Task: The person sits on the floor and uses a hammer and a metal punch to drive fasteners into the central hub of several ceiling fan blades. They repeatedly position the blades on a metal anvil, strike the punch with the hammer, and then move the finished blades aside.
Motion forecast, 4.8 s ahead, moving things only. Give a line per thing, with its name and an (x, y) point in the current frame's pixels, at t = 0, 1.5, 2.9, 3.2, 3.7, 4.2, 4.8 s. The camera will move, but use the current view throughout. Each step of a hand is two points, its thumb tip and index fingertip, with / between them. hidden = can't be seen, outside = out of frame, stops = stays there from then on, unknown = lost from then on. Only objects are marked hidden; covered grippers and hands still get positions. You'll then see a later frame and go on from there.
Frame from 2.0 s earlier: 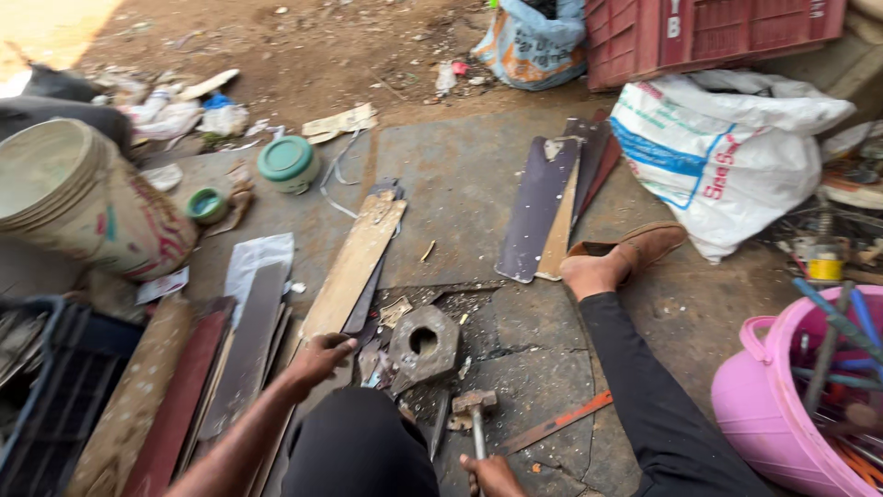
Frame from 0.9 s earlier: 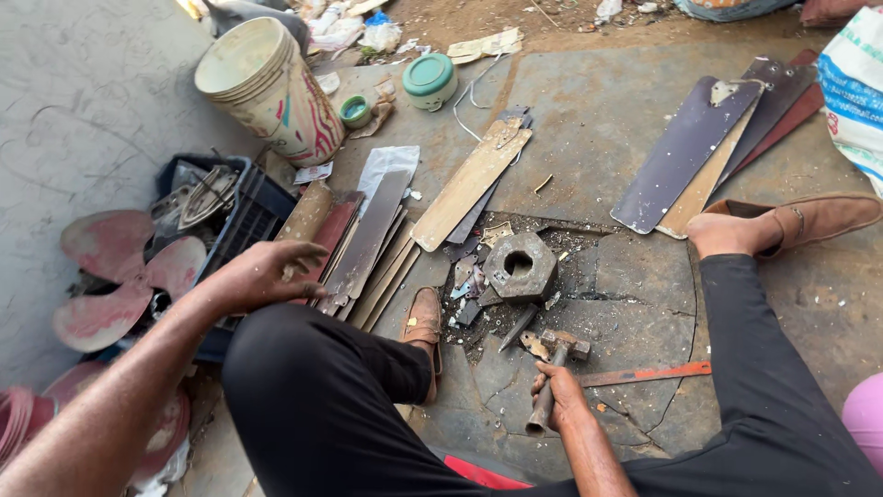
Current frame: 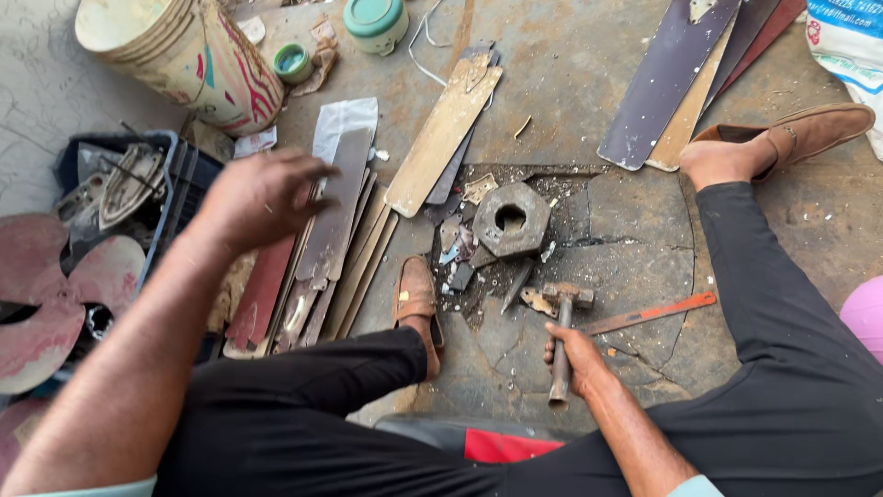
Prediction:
metal-handled hammer: (564, 329) (559, 288) (550, 302) (550, 306) (551, 314) (552, 319) (550, 323)
tan paint-speckled fan blade: (443, 135) (443, 135) (435, 204) (432, 229) (442, 228) (425, 238) (433, 248)
left hand: (334, 204)/(333, 172) (404, 200)/(393, 179) (408, 308)/(391, 262) (396, 332)/(375, 277) (411, 297)/(392, 259) (416, 229)/(410, 236) (434, 246)/(417, 254)
right hand: (549, 326)/(552, 337) (551, 294)/(558, 308) (543, 319)/(555, 331) (542, 323)/(554, 335) (542, 332)/(553, 341) (542, 338)/(556, 348) (537, 343)/(551, 349)

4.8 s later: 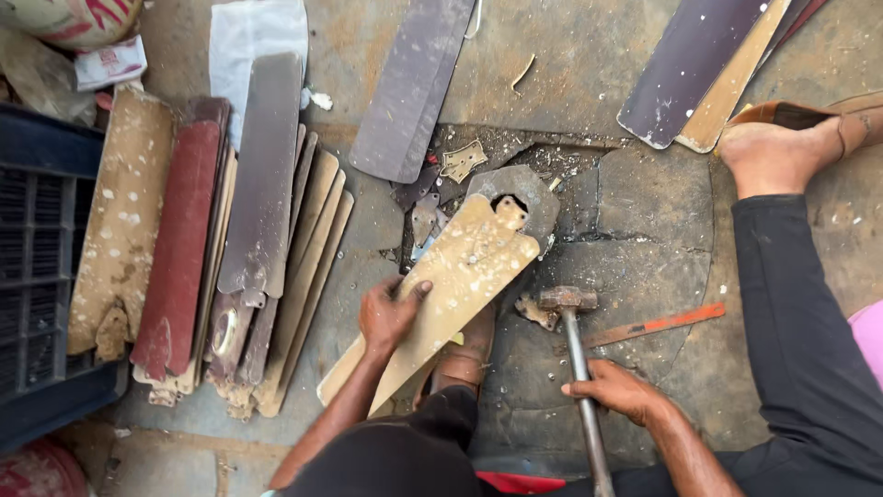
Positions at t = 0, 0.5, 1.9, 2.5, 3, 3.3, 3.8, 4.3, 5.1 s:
metal-handled hammer: (579, 362) (580, 358) (584, 369) (581, 365) (583, 364) (584, 365) (565, 358) (565, 355) (560, 347)
steel punch: (513, 294) (513, 294) (459, 268) (439, 241) (442, 243) (440, 243) (457, 255) (444, 249) (441, 247)
tan paint-speckled fan blade: (433, 304) (421, 304) (419, 316) (419, 316) (419, 316) (419, 316) (419, 316) (419, 316) (425, 310)
left hand: (429, 286)/(404, 284) (422, 285)/(394, 286) (485, 279)/(478, 260) (464, 240)/(455, 231) (467, 242)/(457, 236) (468, 242)/(457, 235) (476, 255)/(477, 239) (468, 251)/(462, 241) (466, 252)/(461, 238)
right hand: (567, 392)/(580, 393) (568, 386)/(582, 388) (569, 396)/(586, 396) (569, 391)/(584, 392) (569, 392)/(585, 392) (571, 391)/(587, 392) (551, 365)/(556, 367) (551, 362)/(558, 368) (489, 276)/(486, 276)

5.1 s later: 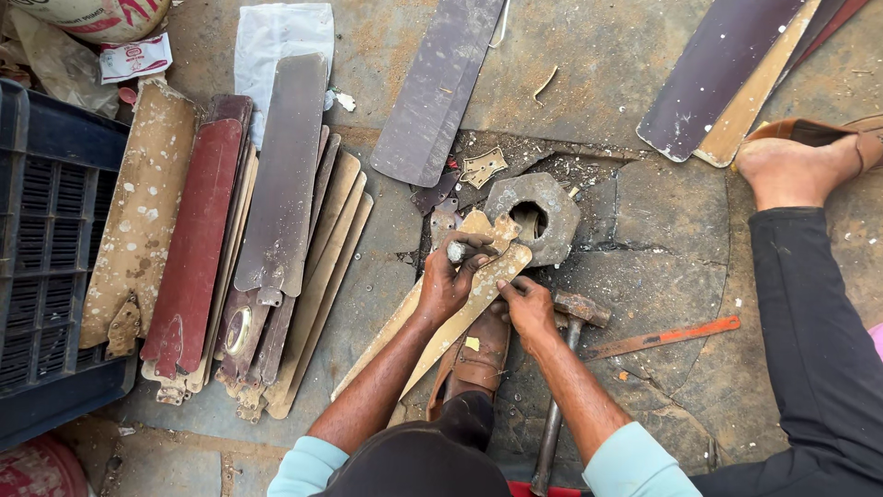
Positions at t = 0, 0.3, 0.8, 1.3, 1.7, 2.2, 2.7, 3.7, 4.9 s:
metal-handled hammer: (567, 356) (567, 356) (567, 356) (567, 356) (567, 356) (568, 354) (627, 327) (567, 289) (616, 278)
steel punch: (457, 253) (458, 254) (460, 251) (475, 255) (478, 257) (498, 253) (512, 254) hidden (531, 250)
left hand: (484, 257)/(480, 244) (488, 257)/(482, 245) (491, 255)/(486, 243) (496, 259)/(497, 245) (494, 262)/(497, 246) (491, 264)/(507, 245) (508, 267)/(513, 249) (519, 263)/(529, 240) (523, 267)/(533, 242)
right hand: (500, 284)/(496, 285) (505, 283)/(503, 283) (503, 282)/(500, 284) (503, 284)/(500, 286) (503, 287)/(504, 287) (548, 374)/(553, 377) (598, 380)/(608, 362) (615, 338)/(630, 338) (632, 350)/(629, 340)

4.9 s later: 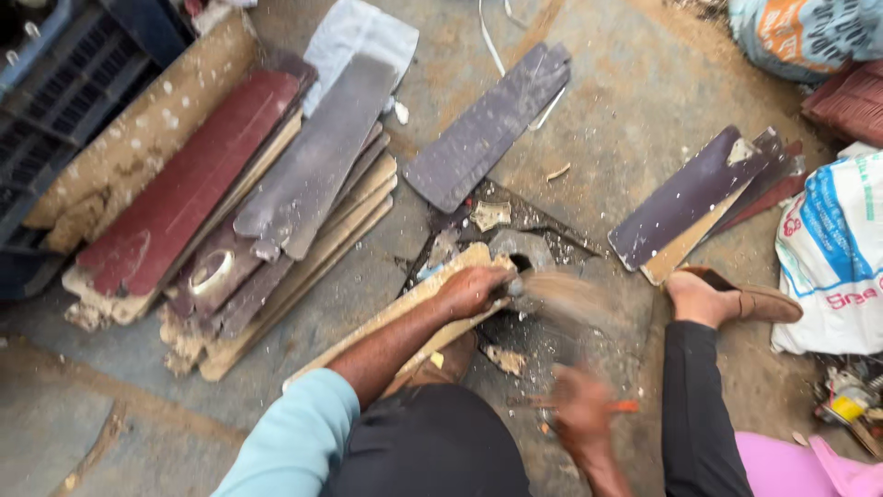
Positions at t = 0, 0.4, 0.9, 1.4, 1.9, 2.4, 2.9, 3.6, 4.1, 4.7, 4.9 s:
metal-handled hammer: (568, 331) (570, 381) (546, 379) (551, 377) (760, 460) (748, 333) (570, 358) (781, 473) (635, 361) (574, 361) (566, 362)
steel punch: (512, 287) (493, 259) (483, 255) (502, 275) (517, 272) (519, 276) (515, 268) (530, 278) (531, 274) (511, 291) (493, 250)
left hand: (500, 300)/(516, 281) (493, 270)/(502, 252) (493, 268)/(496, 257) (496, 280)/(511, 269) (502, 285)/(519, 264) (504, 286)/(518, 268) (509, 279)/(518, 262) (522, 289)/(536, 265) (514, 285)/(529, 267) (504, 297)/(521, 278) (502, 271)/(506, 262)
right hand: (566, 395)/(562, 387) (573, 407)/(549, 426) (554, 405)/(536, 431) (558, 403)/(539, 427) (643, 345)/(622, 358) (654, 387)/(636, 403) (585, 389)/(580, 411) (680, 393)/(659, 402) (638, 411)/(617, 424) (579, 387)/(561, 409) (571, 384)/(553, 408)

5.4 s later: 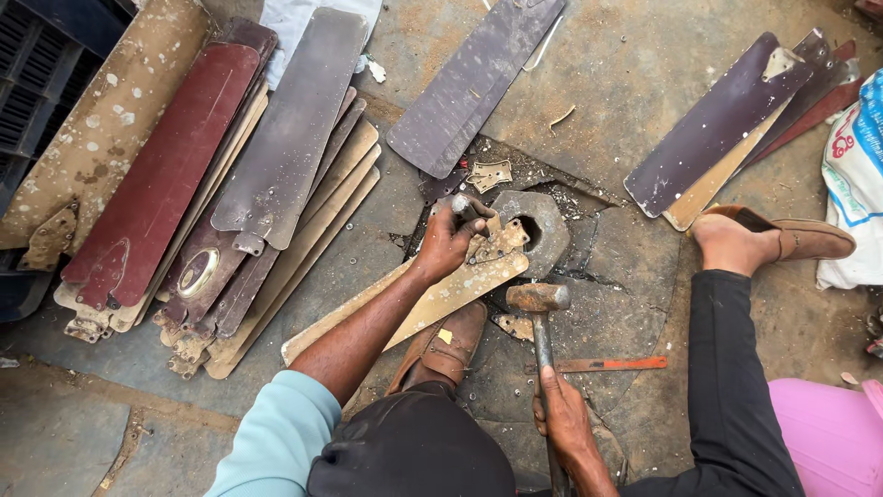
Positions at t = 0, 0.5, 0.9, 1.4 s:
metal-handled hammer: (542, 345) (536, 353) (606, 310) (539, 287)
steel punch: (461, 208) (473, 216) (504, 230) hidden
left hand: (482, 221)/(483, 211) (487, 231)/(490, 220) (499, 244)/(505, 228) (499, 244)/(517, 217)
right hand: (551, 371)/(538, 399) (544, 378)/(533, 407) (617, 376)/(598, 377) (552, 331)/(553, 343)

